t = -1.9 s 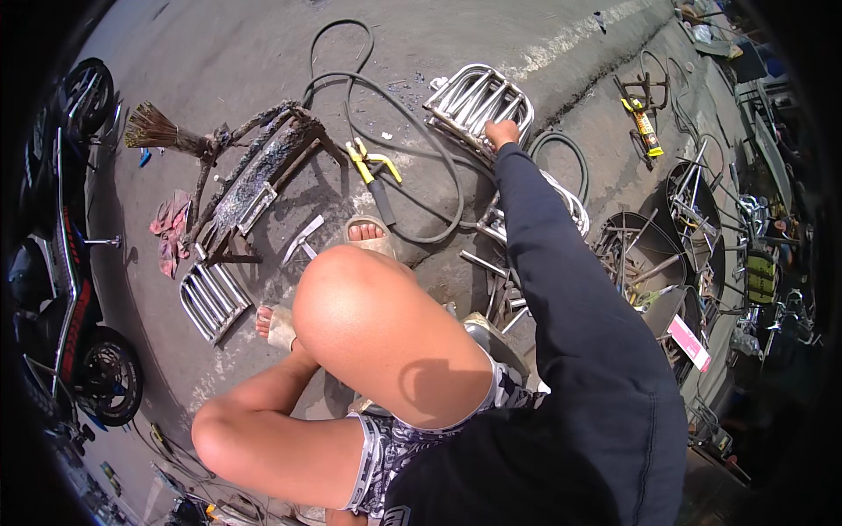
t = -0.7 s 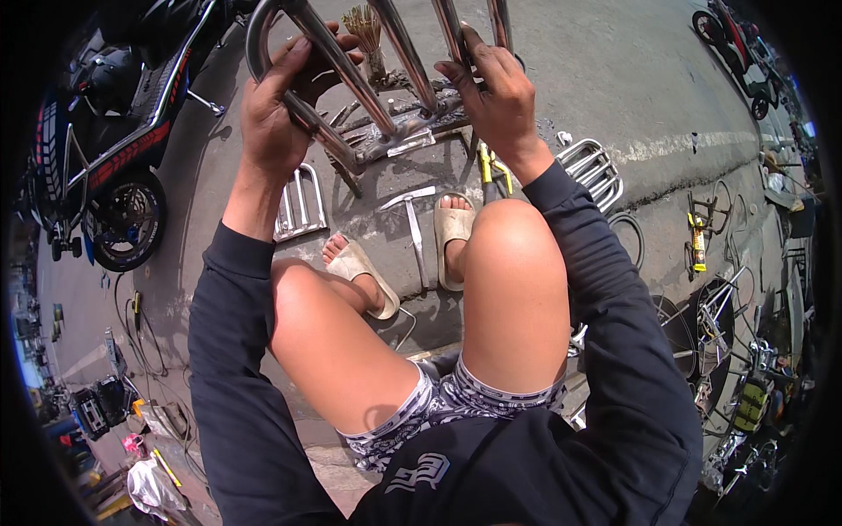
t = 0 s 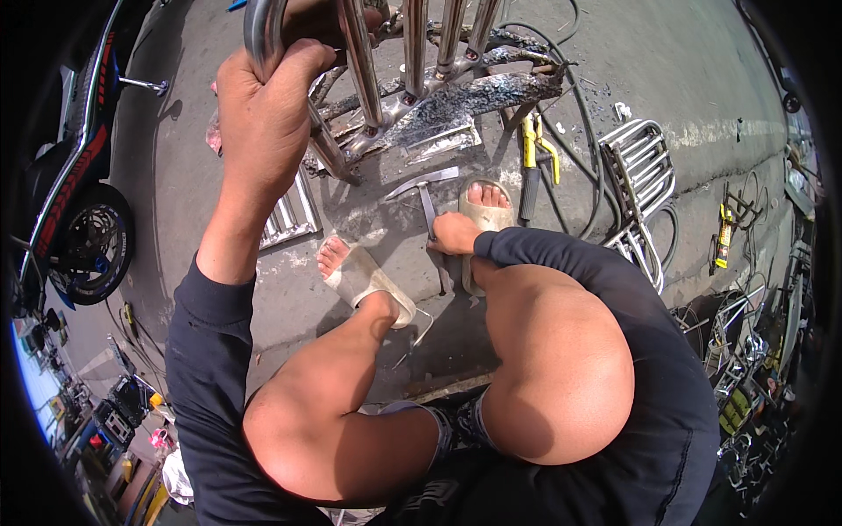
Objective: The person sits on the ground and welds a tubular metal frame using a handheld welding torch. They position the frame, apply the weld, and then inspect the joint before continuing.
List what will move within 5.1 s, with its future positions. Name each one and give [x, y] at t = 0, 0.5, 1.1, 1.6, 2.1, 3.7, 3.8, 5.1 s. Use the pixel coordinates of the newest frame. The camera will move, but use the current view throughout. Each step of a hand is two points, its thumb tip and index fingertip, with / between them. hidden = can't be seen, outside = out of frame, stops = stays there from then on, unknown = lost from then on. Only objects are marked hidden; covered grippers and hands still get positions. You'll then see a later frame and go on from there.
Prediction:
tubular steel rack frame: [401, 55] [413, 55] [415, 41] [435, 39] [419, 36] [419, 30] [417, 28] [387, 47]
metal chipping hammer: [429, 206] [439, 174] [522, 169] [517, 155] [531, 175] [551, 130] [540, 126] [571, 142]
left hand: [326, 45]/[343, 4] outside outside outside outside outside outside [304, 33]/[322, 12]
right hand: [426, 247]/[447, 237] [480, 199]/[484, 199] [510, 212]/[516, 207] [503, 191]/[507, 181] [505, 181]/[509, 167] [525, 155]/[530, 143] [526, 154]/[530, 142] [543, 162]/[549, 152]

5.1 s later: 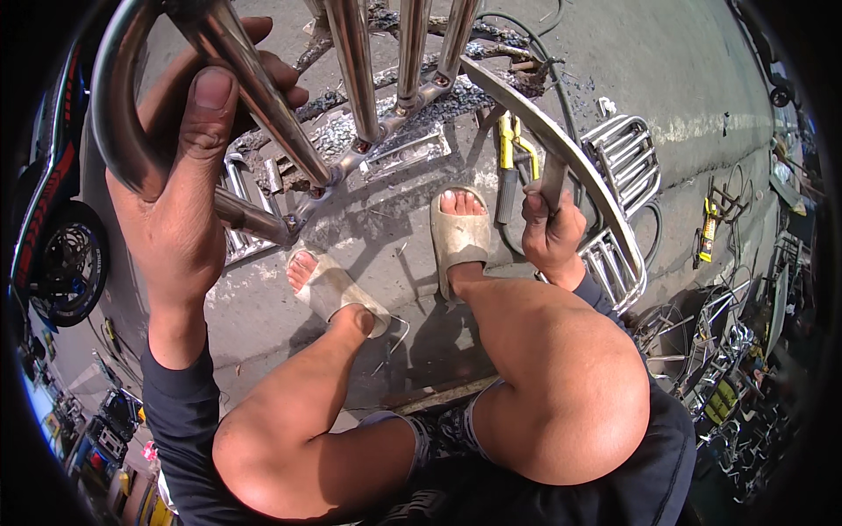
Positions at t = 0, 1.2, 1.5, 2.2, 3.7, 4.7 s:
tubular steel rack frame: [329, 82] [315, 87] [319, 93] [317, 99] [452, 195] [451, 204]
metal chipping hammer: [556, 164] [529, 166] [467, 204] [515, 150] [509, 181] [461, 178]
left hand: [213, 87]/[250, 39] [200, 93]/[228, 63] [206, 87]/[231, 58] [216, 112]/[229, 74] [378, 267]/[379, 219] [403, 281]/[444, 275]
right hand: [524, 187]/[531, 175] [512, 212]/[509, 205] [492, 335]/[489, 322] [472, 215]/[474, 212] [489, 322]/[481, 290] [448, 410]/[399, 282]

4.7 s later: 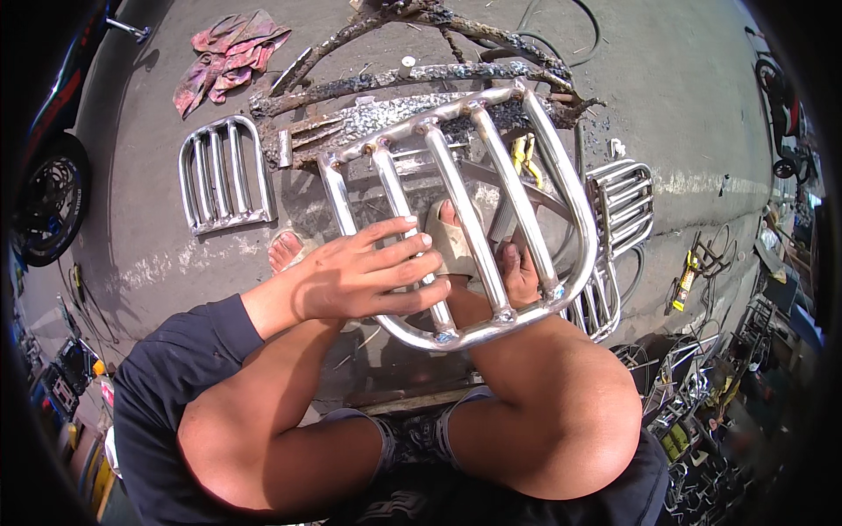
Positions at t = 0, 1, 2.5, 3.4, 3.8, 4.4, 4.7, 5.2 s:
tubular steel rack frame: [463, 217] [456, 204] [468, 208] [358, 126] [338, 152] [310, 174] [299, 155] [295, 130]
metal chipping hammer: [510, 204] [476, 202] [526, 197] [606, 174] [603, 116] [560, 75] [569, 56] [596, 86]
left hand: [398, 286]/[444, 287] [399, 265]/[443, 276] [386, 278]/[442, 259] [185, 161]/[214, 72] [208, 192]/[217, 123] [209, 198]/[215, 127] [209, 214]/[212, 124] [226, 237]/[205, 151]
right hand: [457, 432]/[424, 297] [434, 440]/[397, 305] [467, 421]/[459, 289] [459, 230]/[487, 171] [489, 163]/[514, 148] [458, 148]/[497, 145] [471, 131]/[510, 114] [490, 141]/[532, 123]

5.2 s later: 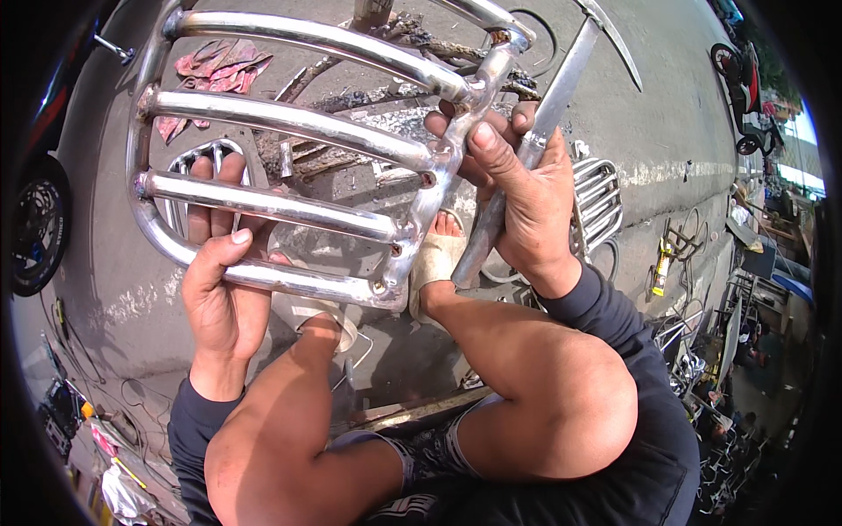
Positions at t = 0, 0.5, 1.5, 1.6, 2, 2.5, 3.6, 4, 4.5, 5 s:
tubular steel rack frame: [313, 131] [414, 89] [311, 89] [313, 79] [307, 110] [317, 112] [346, 138] [346, 130] [358, 137] [348, 135]
metal chipping hammer: [563, 85] [676, 82] [471, 152] [456, 180] [434, 186] [429, 232] [417, 185] [438, 198] [413, 188] [398, 187]
left hand: [237, 239]/[209, 160] [355, 286]/[358, 251] [263, 82]/[244, 107] [303, 93]/[257, 125] [284, 98]/[238, 136] [294, 107]/[270, 117] [318, 197]/[302, 180] [317, 198]/[311, 167] [314, 206]/[300, 174] [319, 202]/[309, 172]
right hand: [484, 135]/[513, 121] [601, 86]/[614, 58] [482, 215]/[481, 209] [457, 246]/[457, 226] [460, 232]/[457, 214] [445, 243]/[440, 222] [444, 233]/[455, 229] [447, 230]/[455, 219] [438, 231]/[451, 224] [439, 231]/[439, 222]

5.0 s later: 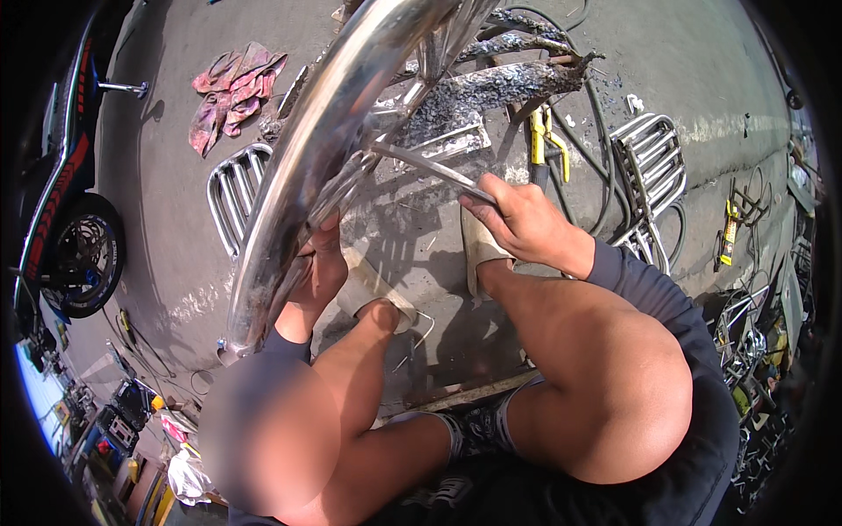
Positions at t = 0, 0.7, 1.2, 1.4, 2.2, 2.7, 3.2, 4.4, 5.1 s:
tubular steel rack frame: [353, 131] [349, 140] [391, 144] [350, 139] [268, 143] [288, 131] [269, 169] [265, 145] [295, 134]
metal chipping hammer: [432, 168] [444, 167] [459, 176] [483, 190] [514, 155] [492, 115] [495, 112] [456, 148] [461, 173]
left hand: [331, 207]/[322, 176] [335, 205]/[316, 169] [349, 215]/[338, 192] [337, 206]/[312, 172] [265, 165]/[246, 160] [240, 200]/[229, 239] [255, 186]/[233, 240] [250, 218]/[234, 252] [254, 225]/[240, 260]
right hand: [482, 212]/[480, 202] [478, 209]/[488, 203] [482, 210]/[495, 206] [481, 211]/[495, 206] [515, 189]/[515, 177] [512, 183]/[522, 185] [513, 184]/[516, 186] [487, 204]/[496, 208] [499, 217]/[504, 216]

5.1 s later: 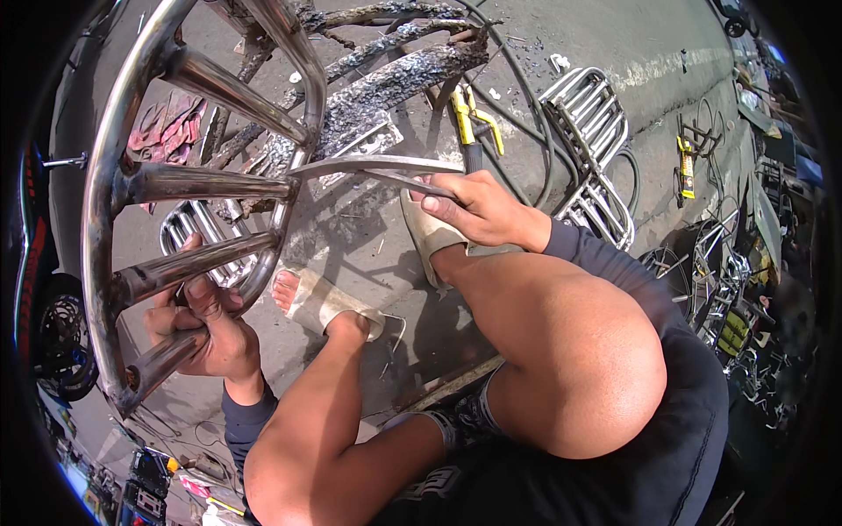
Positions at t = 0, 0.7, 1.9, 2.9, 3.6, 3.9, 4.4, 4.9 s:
tubular steel rack frame: [210, 181] [212, 161] [246, 167] [288, 102] [306, 138] [253, 105] [281, 106] [321, 113]
metal chipping hammer: [384, 174] [542, 145] [545, 140] [545, 140] [545, 140] [545, 140] hidden hidden
yellow welding electrode holder with cable: [470, 129] [470, 129] [459, 131] hidden [776, 297] hidden [674, 409] [636, 444]
left hand: [193, 276]/[192, 311] [194, 259]/[186, 287] [243, 244]/[221, 231] [231, 187]/[212, 168] [238, 235]/[220, 219] [199, 187]/[185, 211] [224, 70]/[191, 77] [263, 81]/[221, 77]
right hand: [431, 208]/[438, 205] [539, 172]/[554, 165] [467, 153]/[492, 142] [741, 171]/[727, 122] [780, 296]/[742, 175] [678, 275]/[727, 148] [535, 274]/[602, 135] [509, 276]/[583, 176]

